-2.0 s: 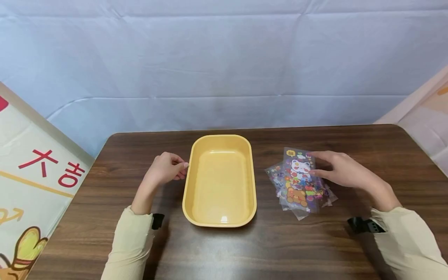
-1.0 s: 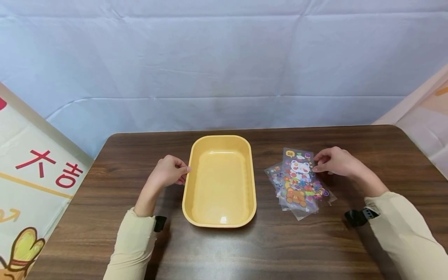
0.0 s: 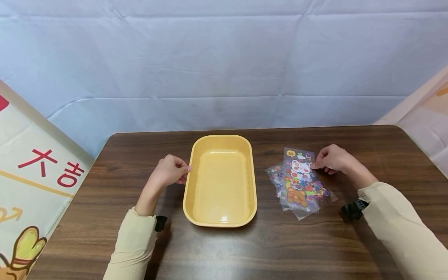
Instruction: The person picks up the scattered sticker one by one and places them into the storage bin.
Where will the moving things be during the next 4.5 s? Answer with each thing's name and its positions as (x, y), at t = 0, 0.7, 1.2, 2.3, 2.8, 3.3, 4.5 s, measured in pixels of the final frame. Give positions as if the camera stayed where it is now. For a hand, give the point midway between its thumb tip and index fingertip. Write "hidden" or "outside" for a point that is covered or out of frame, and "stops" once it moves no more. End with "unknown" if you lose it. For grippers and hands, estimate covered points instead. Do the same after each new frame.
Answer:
clear sticker sheet with cat and bear: (298, 180) (299, 180) (299, 180) (301, 180) (302, 180) (303, 180) (309, 181)
left hand: (196, 172) (196, 172) (194, 164) stops

